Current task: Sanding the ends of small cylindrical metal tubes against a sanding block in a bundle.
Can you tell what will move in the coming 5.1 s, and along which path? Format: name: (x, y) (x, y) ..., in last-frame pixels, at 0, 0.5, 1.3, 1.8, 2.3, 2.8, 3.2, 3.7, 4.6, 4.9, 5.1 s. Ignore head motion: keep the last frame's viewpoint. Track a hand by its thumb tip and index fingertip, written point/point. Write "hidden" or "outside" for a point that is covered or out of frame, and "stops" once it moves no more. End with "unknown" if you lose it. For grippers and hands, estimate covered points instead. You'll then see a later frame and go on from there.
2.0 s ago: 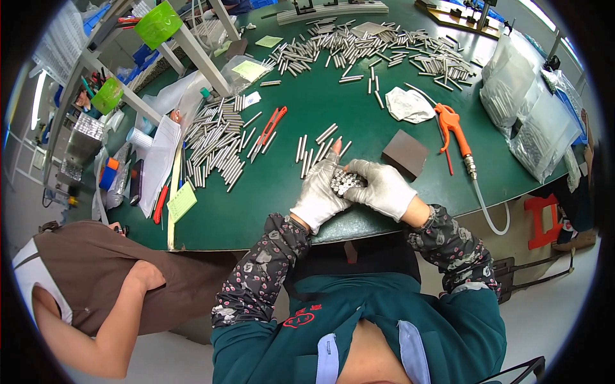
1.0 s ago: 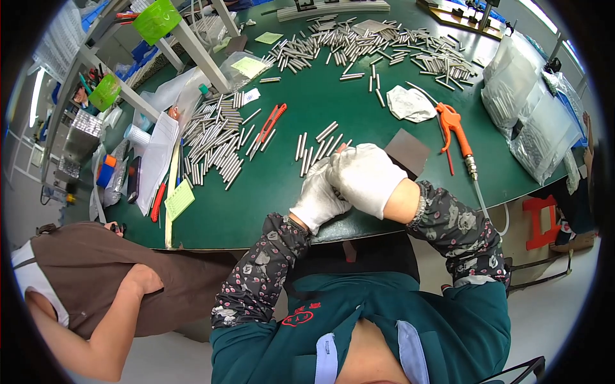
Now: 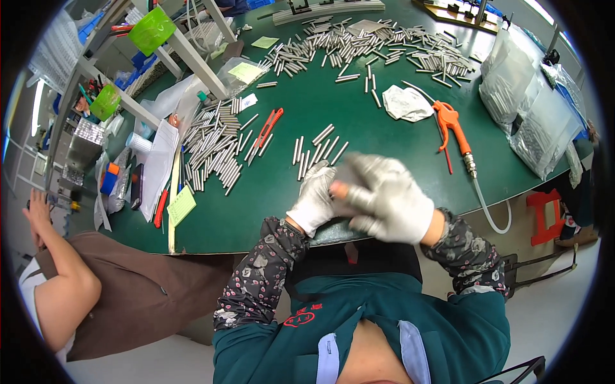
bundle of small metal tubes: (346, 188) (346, 188) (345, 189) (346, 188) (334, 183) stops
dark brown sanding block: (352, 184) (373, 145) (400, 147) stops
left hand: (355, 206)/(349, 173) (357, 202)/(351, 180) (349, 203)/(349, 178) (349, 203)/(346, 174) (351, 200)/(334, 147) (346, 201)/(330, 145) (349, 202)/(328, 142) (348, 202)/(343, 174) (347, 197)/(340, 173) stops
right hand: (358, 220)/(338, 186) (366, 172)/(353, 137) (389, 164)/(390, 135) (351, 199)/(351, 177) (339, 194)/(340, 175) (339, 175)/(341, 168) (343, 160)/(345, 159) (356, 176)/(356, 175) (351, 185)/(348, 180) stops

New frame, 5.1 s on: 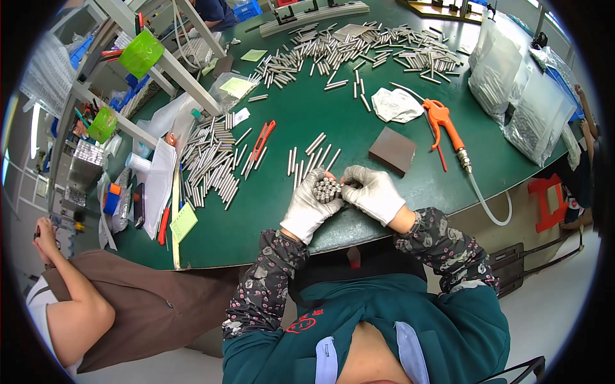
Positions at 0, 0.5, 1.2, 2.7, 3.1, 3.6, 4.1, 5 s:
dark brown sanding block: (392, 151) (392, 151) (363, 170) (368, 155) (387, 153) stops
right hand: (343, 189)/(343, 185) (346, 192)/(346, 185) (371, 190)/(358, 157) (369, 184)/(358, 153) (367, 190)/(364, 166) (339, 196)/(338, 185) stops

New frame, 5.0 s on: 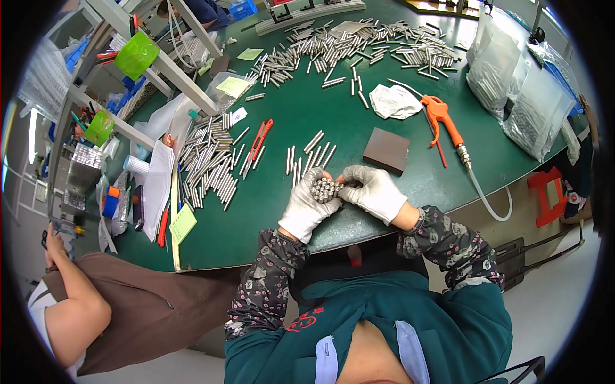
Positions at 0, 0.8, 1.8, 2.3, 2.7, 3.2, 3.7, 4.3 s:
bundle of small metal tubes: (325, 190) (329, 187) (331, 193) (332, 193) (336, 198) (342, 198) (339, 198) (334, 196)
dark brown sanding block: (386, 151) (352, 158) (386, 140) stops
orange air blow gun: (437, 112) (437, 112) (438, 112) (482, 115) (429, 278) (446, 215) (443, 208) (461, 116)
left hand: (341, 203)/(331, 180) (342, 198)/(330, 163) (343, 211)/(328, 156) (343, 209)/(328, 155) (341, 209)/(337, 157) (344, 207)/(342, 156) (342, 206)/(342, 160) (340, 210)/(335, 161)
right hand: (342, 193)/(339, 182) (361, 177)/(353, 149) (447, 130)/(457, 124) (486, 141)/(463, 116) (438, 301)/(428, 285) (443, 232)/(444, 214) (442, 226)/(446, 208) (452, 125)/(456, 119)

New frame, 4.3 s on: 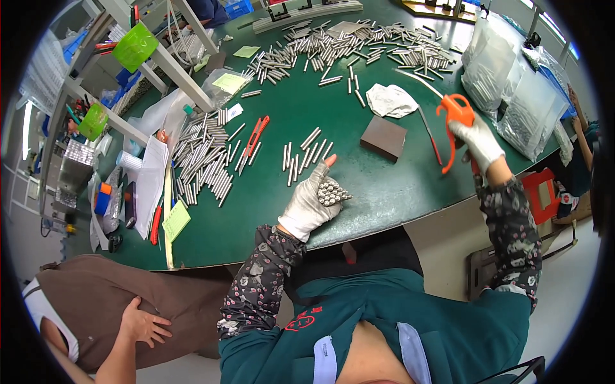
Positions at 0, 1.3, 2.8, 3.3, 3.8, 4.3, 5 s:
bundle of small metal tubes: (332, 193) (325, 193) (334, 194) (336, 191) (331, 192) (321, 191) (318, 192)
dark brown sanding block: (383, 138) (383, 138) (344, 163) (347, 154) (384, 145) stops
orange air blow gun: (458, 115) (428, 111) stops
left hand: (338, 206)/(333, 158) (339, 197)/(319, 150) (347, 202)/(344, 177) (345, 205)/(344, 178) (342, 208)/(337, 173) (340, 209)/(312, 151) (337, 211)/(303, 152)
right hand: (449, 124)/(452, 118) (331, 182)/(328, 174) (354, 185)/(339, 160) (362, 180)/(343, 151) (363, 191)/(354, 150) (326, 204)/(320, 179) (323, 206)/(316, 182)

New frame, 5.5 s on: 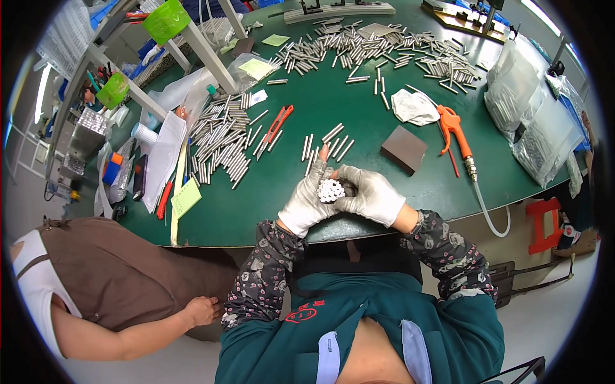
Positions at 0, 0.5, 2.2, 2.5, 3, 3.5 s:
left hand: (349, 214)/(323, 148) (348, 212)/(323, 147) (346, 198)/(322, 143) (347, 199)/(324, 143) (346, 199)/(313, 145) (345, 213)/(329, 170)
right hand: (337, 205)/(334, 180) (335, 205)/(333, 180) (340, 194)/(340, 177) (342, 193)/(340, 178) (311, 206)/(325, 165) (316, 195)/(321, 179)

